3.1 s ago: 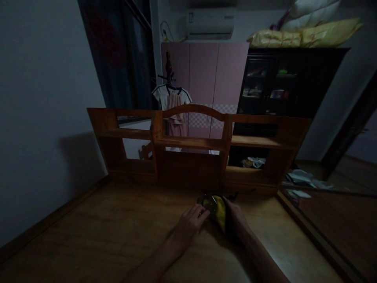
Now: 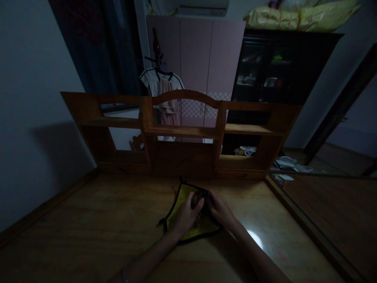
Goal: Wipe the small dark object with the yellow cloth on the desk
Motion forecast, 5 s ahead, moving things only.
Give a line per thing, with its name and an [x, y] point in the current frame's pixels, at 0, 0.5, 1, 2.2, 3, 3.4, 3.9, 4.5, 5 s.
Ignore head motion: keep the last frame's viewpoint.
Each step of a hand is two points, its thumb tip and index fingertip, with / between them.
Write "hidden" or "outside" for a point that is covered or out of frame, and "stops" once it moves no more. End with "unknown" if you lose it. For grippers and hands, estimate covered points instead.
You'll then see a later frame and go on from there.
yellow cloth with black trim: [192, 214] [211, 207] [207, 212] [202, 222] stops
small dark glassy object: [199, 202] [223, 186] [215, 188] [203, 204] [205, 204] [201, 206] [202, 204] [202, 202] [200, 200]
left hand: [203, 200]/[201, 198] [214, 225]/[211, 202] [204, 203]/[202, 210] [203, 197]/[203, 197] [205, 200]/[204, 199] [204, 201]/[205, 203] [201, 195]/[203, 200] [206, 204]/[203, 195] [199, 197]/[201, 193]
right hand: [207, 199]/[203, 193] [225, 186]/[222, 184] [220, 190]/[217, 187] [211, 203]/[205, 196] [209, 200]/[204, 196] [210, 202]/[208, 200] [209, 203]/[206, 194] [212, 201]/[208, 197] [209, 202]/[207, 189]

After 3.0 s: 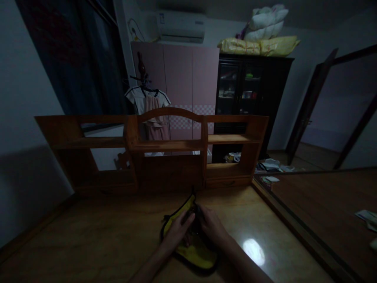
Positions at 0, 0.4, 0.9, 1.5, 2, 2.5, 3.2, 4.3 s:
small dark glassy object: [195, 219] [191, 221] [192, 219] [192, 216] [190, 215] [187, 213] [193, 218] [190, 216]
left hand: [194, 215]/[195, 214] [194, 216]/[195, 217] [190, 210]/[193, 215] [195, 218]/[193, 209] [188, 211]/[190, 207] [187, 222]/[188, 207] [198, 223]/[192, 207] [191, 215]/[187, 209]
right hand: [199, 214]/[193, 210] [200, 216]/[198, 214] [199, 217]/[195, 207] [202, 214]/[198, 211] [199, 216]/[197, 202] stops

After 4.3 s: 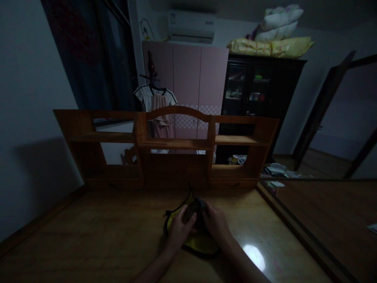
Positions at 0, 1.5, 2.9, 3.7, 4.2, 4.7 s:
yellow cloth with black trim: [194, 230] [187, 239] stops
right hand: [205, 210]/[200, 201] [203, 216]/[199, 211] [202, 217]/[198, 203] [203, 213]/[199, 213] [203, 218]/[198, 207] [203, 213]/[200, 211]

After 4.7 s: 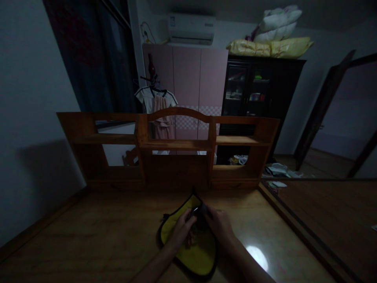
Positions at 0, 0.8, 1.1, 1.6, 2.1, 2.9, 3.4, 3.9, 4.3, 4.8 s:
right hand: [205, 213]/[202, 211] [206, 218]/[200, 206] [205, 214]/[199, 206] [205, 210]/[199, 210] [203, 215]/[200, 203] [206, 212]/[200, 205] [205, 213]/[199, 203] [206, 213]/[203, 211] stops

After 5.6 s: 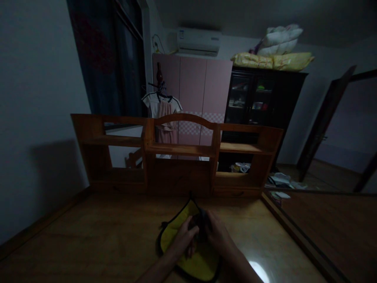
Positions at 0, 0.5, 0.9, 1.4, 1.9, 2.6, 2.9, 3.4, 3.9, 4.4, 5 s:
right hand: [208, 225]/[202, 212] [207, 222]/[203, 216] [209, 221]/[208, 223] [208, 222]/[202, 212] [208, 225]/[202, 212] [208, 221]/[203, 218] [209, 227]/[201, 214] [208, 224]/[202, 216] [208, 227]/[201, 216] [208, 222]/[203, 218] [208, 221]/[205, 219]

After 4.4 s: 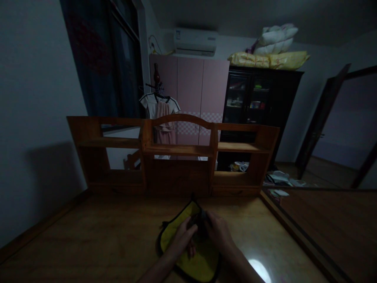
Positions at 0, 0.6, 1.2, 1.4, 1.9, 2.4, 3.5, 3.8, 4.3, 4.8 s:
left hand: [199, 223]/[197, 220] [198, 222]/[197, 219] [199, 227]/[194, 213] stops
right hand: [207, 221]/[202, 218] [207, 221]/[204, 218] [207, 223]/[204, 211] [208, 221]/[203, 214] [209, 222]/[207, 220] [208, 220]/[203, 216] [207, 220]/[201, 219] [206, 218]/[199, 214] [208, 227]/[202, 210] [208, 223]/[202, 212]

